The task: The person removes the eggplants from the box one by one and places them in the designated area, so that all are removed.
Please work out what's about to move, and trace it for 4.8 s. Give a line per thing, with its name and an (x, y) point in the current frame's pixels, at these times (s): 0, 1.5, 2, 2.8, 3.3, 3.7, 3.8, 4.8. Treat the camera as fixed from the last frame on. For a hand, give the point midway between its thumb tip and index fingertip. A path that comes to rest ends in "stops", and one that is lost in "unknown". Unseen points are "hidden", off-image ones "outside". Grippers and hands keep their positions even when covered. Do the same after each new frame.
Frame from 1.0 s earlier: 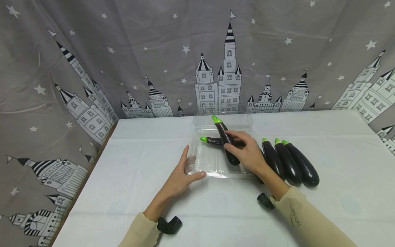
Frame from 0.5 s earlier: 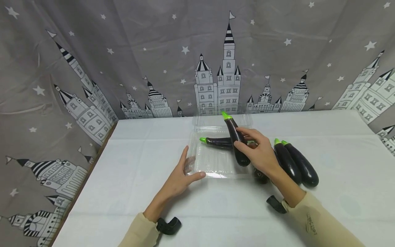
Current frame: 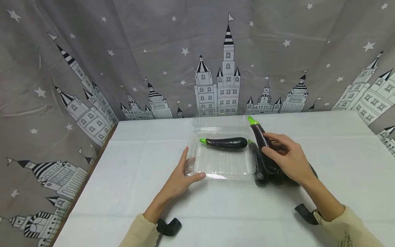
dark purple eggplant with green stem: (264, 147) (331, 168) (327, 171) (322, 173) (319, 171) (319, 170) stops
right hand: (256, 141) (320, 160) (316, 163) (314, 167) (312, 166) (312, 165) (312, 165) (313, 160)

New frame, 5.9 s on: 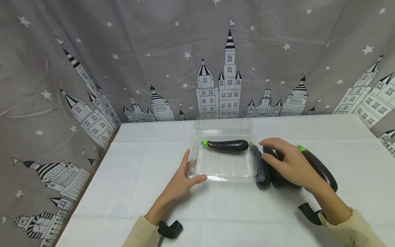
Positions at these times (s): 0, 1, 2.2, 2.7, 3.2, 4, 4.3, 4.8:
dark purple eggplant with green stem: (226, 145) (226, 145) (224, 154) (224, 154) (222, 150) (234, 147) (248, 147) (283, 150)
right hand: (253, 149) (215, 141) (214, 154) (214, 153) (212, 149) (223, 148) (236, 148) (272, 150)

